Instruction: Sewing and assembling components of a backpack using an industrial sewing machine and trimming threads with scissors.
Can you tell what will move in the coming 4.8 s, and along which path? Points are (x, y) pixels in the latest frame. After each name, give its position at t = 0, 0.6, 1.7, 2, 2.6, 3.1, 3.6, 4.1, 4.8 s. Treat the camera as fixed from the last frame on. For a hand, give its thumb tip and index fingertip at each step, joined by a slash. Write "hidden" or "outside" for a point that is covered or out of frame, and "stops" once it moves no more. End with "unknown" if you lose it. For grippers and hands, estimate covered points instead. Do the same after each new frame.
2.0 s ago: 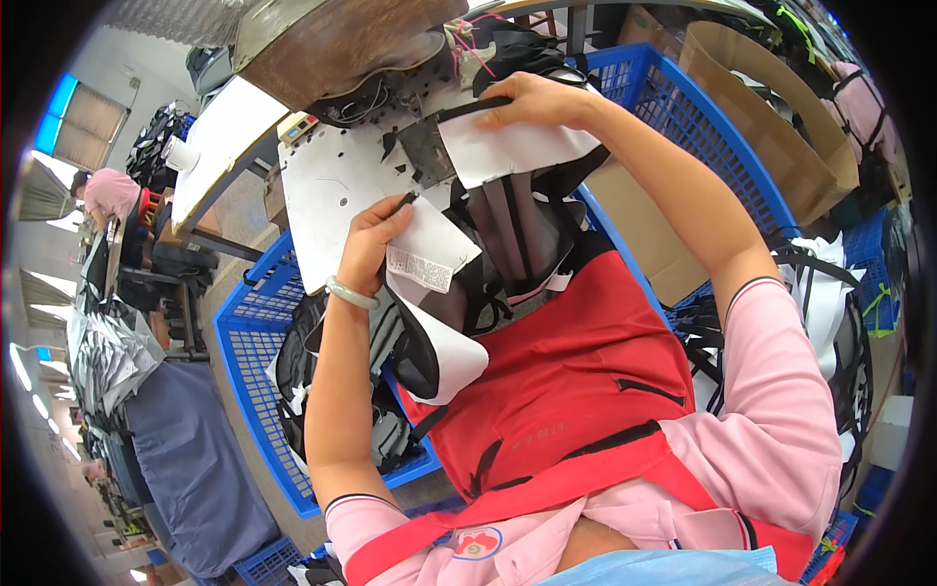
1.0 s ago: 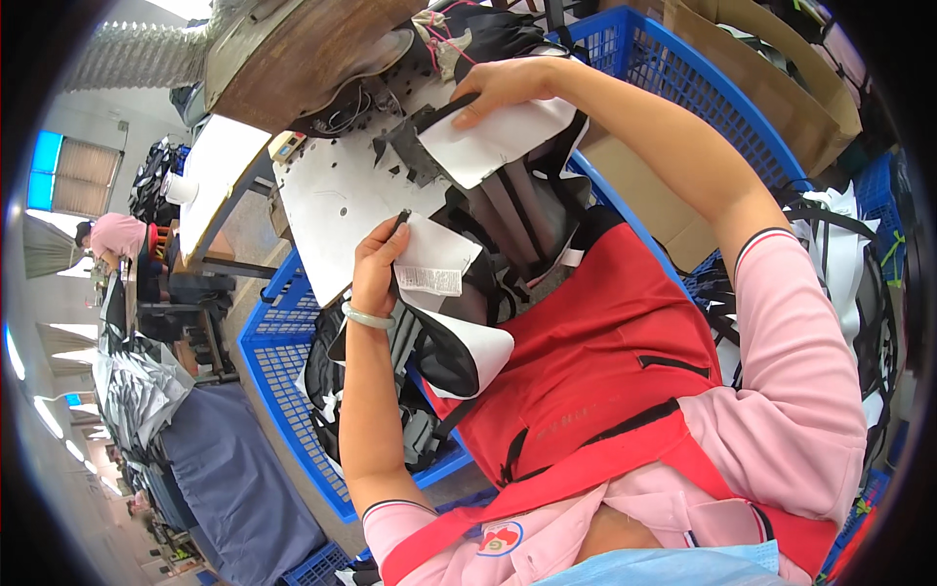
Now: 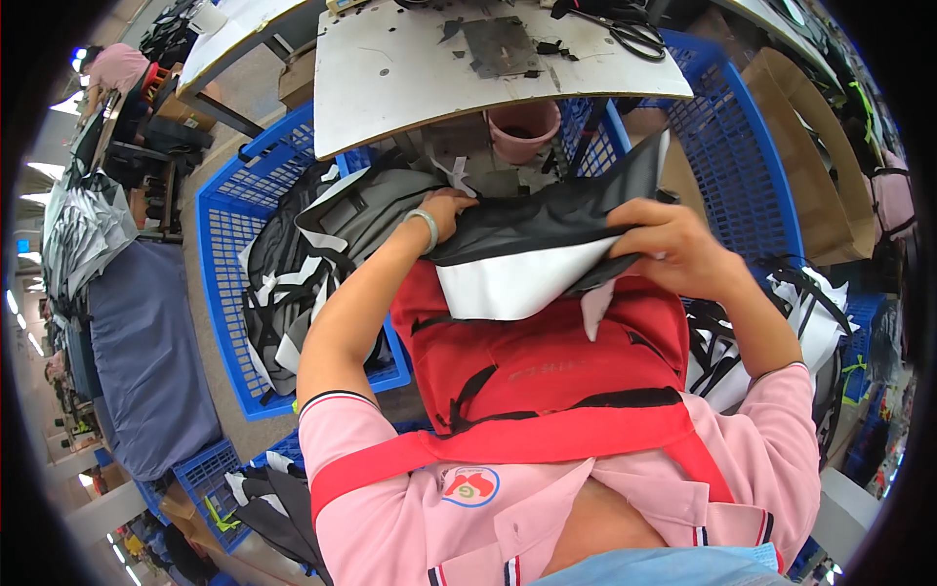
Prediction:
grey and white backpack panel: (671, 195) (723, 191) (656, 183) (616, 155) (600, 118) (612, 117) (814, 230) (821, 405) hidden
black and white backpack panel: (534, 249) (577, 134) (565, 181) (539, 126) (518, 67) (541, 40) (856, 120) hidden hidden
grey and white backpack panel: (373, 212) (416, 208) (480, 185) (460, 137) (466, 104) (444, 107) (490, 234) (518, 265) (477, 258)
left hand: (450, 220)/(476, 203) (487, 191)/(472, 200) (513, 152)/(503, 133) (493, 63)/(495, 68) (489, 18)/(488, 23) (446, 7)/(453, 7) (486, 188)/(482, 189) (522, 201)/(518, 199) (572, 295)/(571, 291)
right hand: (626, 273)/(625, 258) (776, 172)/(773, 155) (629, 162)/(639, 137) (600, 88)/(606, 75) (574, 39)/(576, 31) (590, 14)/(596, 16) (879, 212)/(876, 191) (864, 454)/(865, 454) (580, 224)/(575, 242)

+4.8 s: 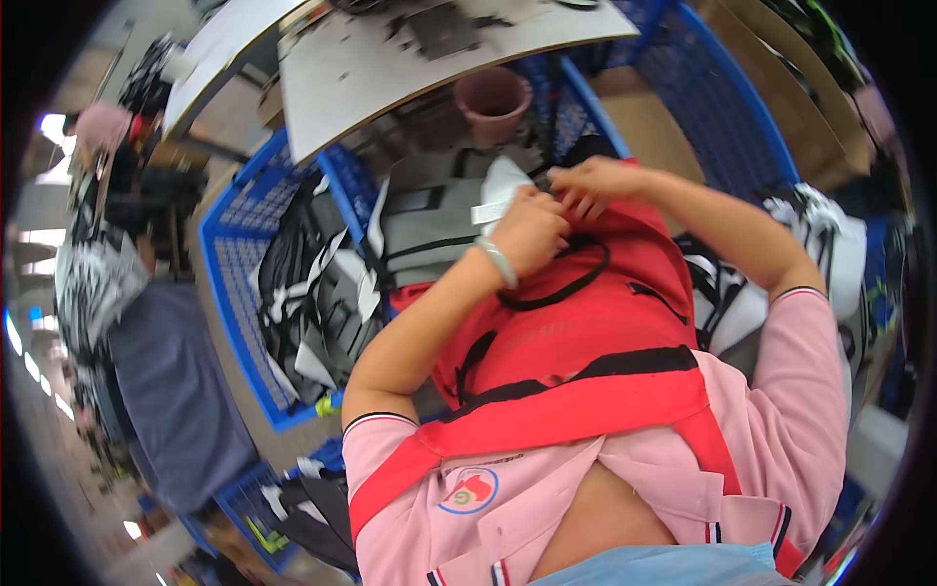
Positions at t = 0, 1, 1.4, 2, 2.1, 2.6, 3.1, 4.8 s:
grey and white backpack panel: (447, 212) (543, 154) (663, 211) (606, 148) (595, 145) (575, 123) (568, 113) hidden
black and white backpack panel: hidden (342, 195) (416, 71) (437, 136) (430, 129) (420, 98) (413, 102) (575, 147)
left hand: (559, 245)/(558, 241) (399, 247)/(390, 236) (595, 206)/(568, 188) (459, 55)/(464, 57) (448, 39)/(453, 40) (431, 15)/(431, 17) (419, 6)/(421, 6) (502, 364)/(509, 340)
right hand: (555, 176)/(557, 196) (686, 91)/(677, 91) (645, 265)/(571, 141) (500, 35)/(509, 45) (488, 21)/(496, 33) outside/(461, 8) outside unknown

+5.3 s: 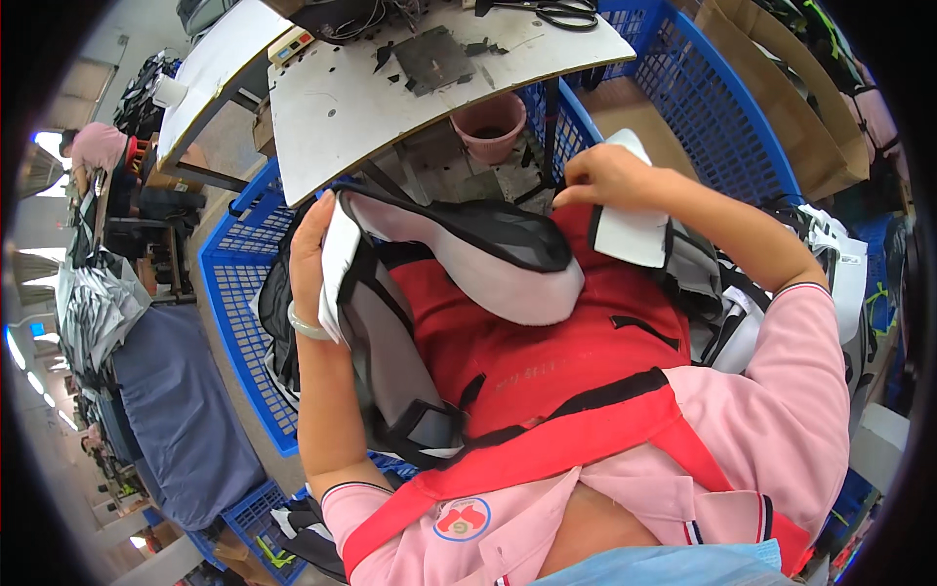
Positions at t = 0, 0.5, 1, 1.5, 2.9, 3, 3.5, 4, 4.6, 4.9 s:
grey and white backpack panel: (659, 256) (625, 216) (635, 176) (607, 151) (623, 166) (629, 179) (608, 204) (888, 292) (818, 445) (834, 452)
black and white backpack panel: (476, 256) (490, 179) (510, 110) (483, 79) (495, 79) (514, 80) hidden hidden hidden hidden
grey and white backpack panel: (384, 344) (414, 293) (394, 216) (390, 182) (408, 191) (433, 215) (470, 259) (458, 252) (461, 223) (468, 222)
left hand: (328, 198)/(345, 191) (435, 170)/(445, 173) (418, 91)/(417, 87) (411, 48)/(408, 49) (439, 81)/(436, 78) (530, 139)/(514, 115) (507, 170)/(503, 157) (490, 175)/(497, 158) (511, 161)/(512, 156) (510, 160)/(511, 153)
right hand: (562, 205)/(582, 191) (493, 165)/(489, 131) (498, 52)/(530, 45) (463, 21)/(501, 21) (490, 21)/(527, 30) (491, 19)/(537, 37) (575, 115)/(561, 74) unknown

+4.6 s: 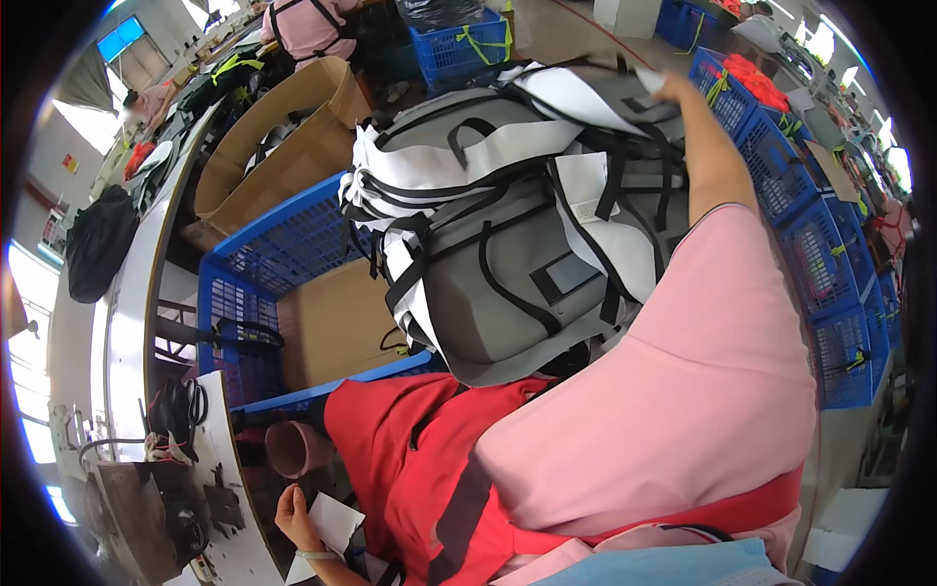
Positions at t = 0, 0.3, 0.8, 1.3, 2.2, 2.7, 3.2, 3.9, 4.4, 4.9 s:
grey and white backpack panel: (608, 110) (605, 90) hidden hidden hidden hidden hidden hidden hidden hidden
grey and white backpack panel: (337, 527) (335, 524) (331, 557) (381, 584) (332, 469) (343, 477) outside (273, 495) (269, 504) (265, 510)
grey and white backpack panel: hidden hidden hidden outside outside outside outside (273, 572) (280, 585) outside
left hand: (296, 485)/(295, 479) (293, 489)/(291, 483) (314, 471)/(312, 465) (378, 549)/(378, 542) (442, 550)/(420, 541) (393, 547)/(394, 551) outside/(244, 572) (266, 533)/(252, 540) (290, 524)/(282, 526) (249, 564)/(250, 555)
right hand: (659, 84)/(679, 64) (600, 45)/(603, 35) (302, 465)/(277, 470) (349, 536)/(346, 549) (246, 395)/(248, 405) (381, 519)/(372, 515) (247, 570)/(236, 561) (233, 492)/(228, 480) (249, 515)/(240, 501) (234, 523)/(225, 509)

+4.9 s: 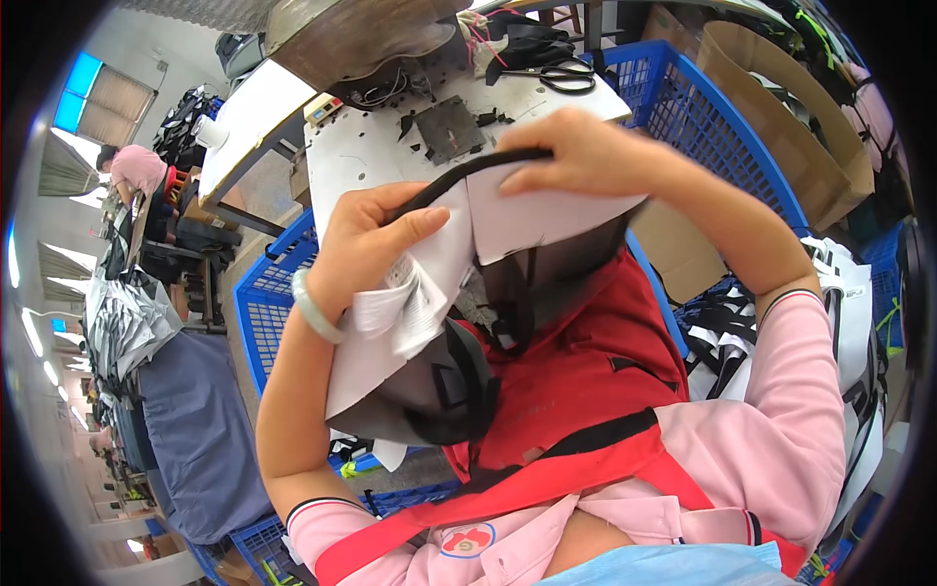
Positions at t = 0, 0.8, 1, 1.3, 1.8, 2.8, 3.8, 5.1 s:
grey and white backpack panel: (549, 234) (522, 169) (521, 169) (523, 162) (524, 165) (527, 164) (629, 155) hidden
grey and white backpack panel: (410, 344) (411, 247) (408, 237) (406, 231) (404, 233) (404, 235) (462, 287) (462, 319)
left hand: (440, 216)/(444, 206) (424, 140)/(430, 132) (421, 132)/(428, 124) (415, 122)/(424, 116) (415, 121)/(422, 115) (413, 118)/(420, 110) (426, 223)/(445, 201) (448, 261)/(448, 250)
right hand: (510, 185)/(507, 157) (470, 128)/(483, 121) (465, 123)/(473, 114) (460, 114)/(469, 95) (459, 114)/(466, 97) (459, 104)/(468, 83) (619, 69)/(628, 58) (589, 75)/(578, 65)

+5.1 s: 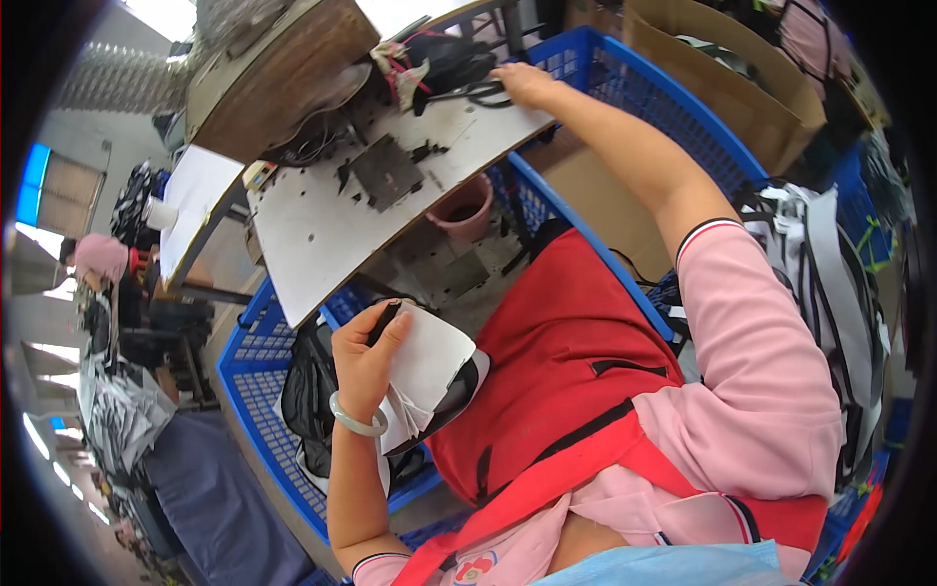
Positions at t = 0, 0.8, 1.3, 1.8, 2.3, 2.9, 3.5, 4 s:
grey and white backpack panel: (432, 374) (420, 360) (422, 370) (420, 364) (403, 345) (438, 341) (563, 320) (512, 248)
black and white backpack panel: hidden hidden hidden hidden (352, 460) (396, 446) (398, 464) (370, 316)
black-handled scissors: (479, 92) (480, 247) (457, 294) (459, 231) (478, 101) stops
left hand: (406, 316)/(404, 305) (397, 298)/(399, 286) (403, 308)/(405, 296) (400, 304)/(404, 295) (461, 294)/(439, 276) (381, 399)/(376, 396) (518, 346)/(504, 327) (377, 210)/(378, 206)
right hand: (509, 85)/(496, 77) (501, 279)/(488, 271) (486, 330)/(468, 281) (477, 247)/(473, 232) (482, 325)/(439, 268) (538, 318)/(504, 341) (492, 302)/(460, 277) (414, 197)/(416, 183)

